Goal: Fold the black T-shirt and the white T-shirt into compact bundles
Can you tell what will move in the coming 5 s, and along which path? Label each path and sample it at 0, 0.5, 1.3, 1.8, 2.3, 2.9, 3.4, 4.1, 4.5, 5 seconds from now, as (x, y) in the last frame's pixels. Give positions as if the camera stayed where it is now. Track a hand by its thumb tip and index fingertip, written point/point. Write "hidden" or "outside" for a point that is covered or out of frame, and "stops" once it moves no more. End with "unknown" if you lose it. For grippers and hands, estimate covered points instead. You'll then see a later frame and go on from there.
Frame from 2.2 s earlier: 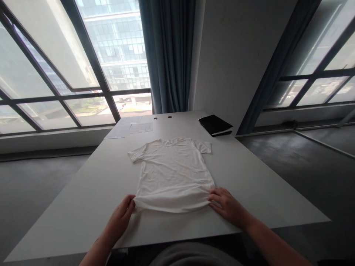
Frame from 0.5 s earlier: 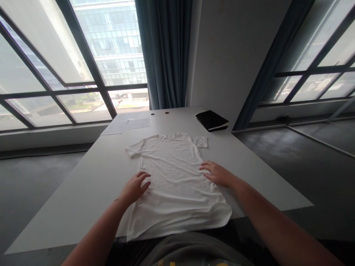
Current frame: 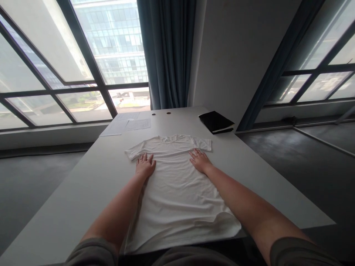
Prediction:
white T-shirt: (175, 181) (173, 168) (172, 165) (173, 171) (174, 175) (173, 177) (173, 176) (172, 180) (171, 179) (172, 175)
left hand: (155, 161)/(152, 154) (155, 151)/(152, 146) (144, 212)/(144, 207) (125, 215)/(128, 217) (121, 228)/(124, 230) (161, 203)/(164, 198) (165, 210)/(168, 195) (155, 159)/(153, 153) (158, 145)/(156, 141) (160, 137)/(158, 136)
right hand: (190, 159)/(190, 152) (187, 149)/(187, 143) (216, 195)/(214, 191) (232, 198)/(229, 199) (240, 212)/(235, 216) (199, 196)/(191, 187) (194, 197)/(189, 185) (180, 156)/(180, 148) stops

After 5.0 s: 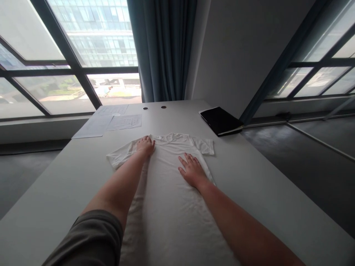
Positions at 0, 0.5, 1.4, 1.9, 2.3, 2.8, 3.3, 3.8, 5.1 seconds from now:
white T-shirt: (169, 192) (170, 191) (169, 187) (160, 191) (160, 193) (160, 194) (163, 193) (166, 192) (177, 187)
left hand: (153, 141)/(150, 138) (156, 141)/(151, 135) (150, 141)/(146, 136) (117, 158)/(113, 153) (112, 158)/(104, 155) (112, 156)/(111, 155) (121, 149)/(116, 144) (149, 162)/(151, 150) (149, 145)/(143, 140)
right hand: (179, 168)/(179, 157) (172, 144)/(174, 138) (174, 139)/(175, 133) unknown

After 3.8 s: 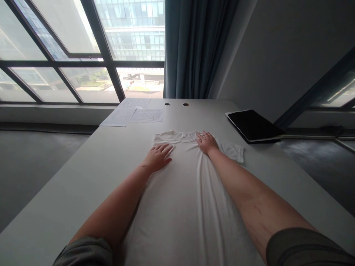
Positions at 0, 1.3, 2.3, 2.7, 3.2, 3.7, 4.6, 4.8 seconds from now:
white T-shirt: (183, 192) (194, 190) (195, 191) (193, 191) stops
left hand: (170, 158)/(173, 147) (170, 142)/(164, 136) (170, 142)/(164, 136) unknown
right hand: (198, 139)/(198, 134) (235, 151)/(238, 148) (234, 152)/(234, 147) (230, 154)/(232, 149) (239, 146)/(238, 146) (234, 145)/(232, 146) (207, 152)/(206, 148) (207, 151)/(205, 149)

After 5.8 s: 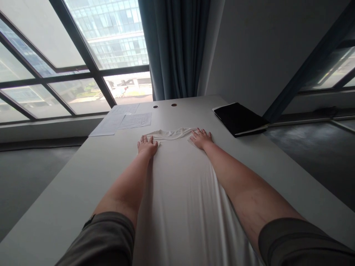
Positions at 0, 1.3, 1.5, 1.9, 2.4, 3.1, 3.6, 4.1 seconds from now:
white T-shirt: (182, 189) (180, 218) (181, 222) (180, 231) (181, 232) (179, 239) (178, 236) (170, 240)
left hand: (157, 141)/(151, 136) outside outside outside outside outside outside outside
right hand: (191, 137)/(192, 131) outside/(237, 252) outside outside outside/(262, 265) outside outside (172, 179)/(172, 181)

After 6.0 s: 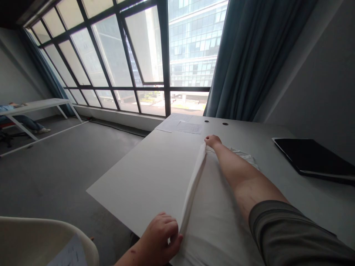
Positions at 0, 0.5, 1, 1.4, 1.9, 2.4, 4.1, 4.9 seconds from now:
white T-shirt: (215, 199) (222, 198) (222, 198) (219, 192) (215, 189) (227, 192) (215, 193) (217, 186)
left hand: (177, 234)/(171, 242) (204, 261)/(196, 254) (199, 236)/(204, 214) (192, 229)/(198, 205) (192, 231)/(201, 215) (192, 232)/(201, 216) (214, 260)/(218, 255) (215, 216)/(220, 201)
right hand: (206, 140)/(205, 141) (214, 151)/(214, 150) (215, 148)/(215, 145) (205, 147)/(208, 142) (201, 143)/(203, 140) (252, 155)/(249, 152) (221, 152)/(220, 148) (222, 150)/(223, 145)

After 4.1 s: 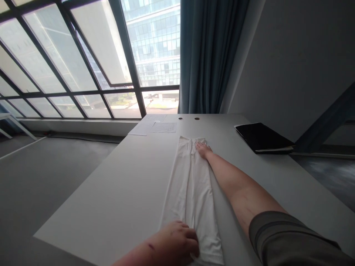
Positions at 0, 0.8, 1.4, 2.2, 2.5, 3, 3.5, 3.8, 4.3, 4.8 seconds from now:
white T-shirt: (192, 191) (194, 182) (193, 178) (193, 179) (193, 182) (194, 183) (195, 189) (195, 181) (194, 175) (193, 171)
left hand: (194, 265)/(197, 258) (193, 216)/(197, 198) (189, 221)/(193, 201) (166, 209)/(179, 206) (162, 204)/(174, 204) (167, 217)/(176, 208) (176, 214)/(175, 219) (177, 188)/(178, 192) (174, 178)/(173, 181) (194, 200)/(195, 188)
right hand: (195, 147)/(194, 144) (196, 145)/(196, 140) (197, 190)/(191, 178) (222, 217)/(209, 208) (213, 226)/(207, 214) (213, 225)/(205, 219) (219, 232)/(220, 241) (217, 195)/(220, 203) (215, 183)/(214, 182) (204, 191)/(201, 182)

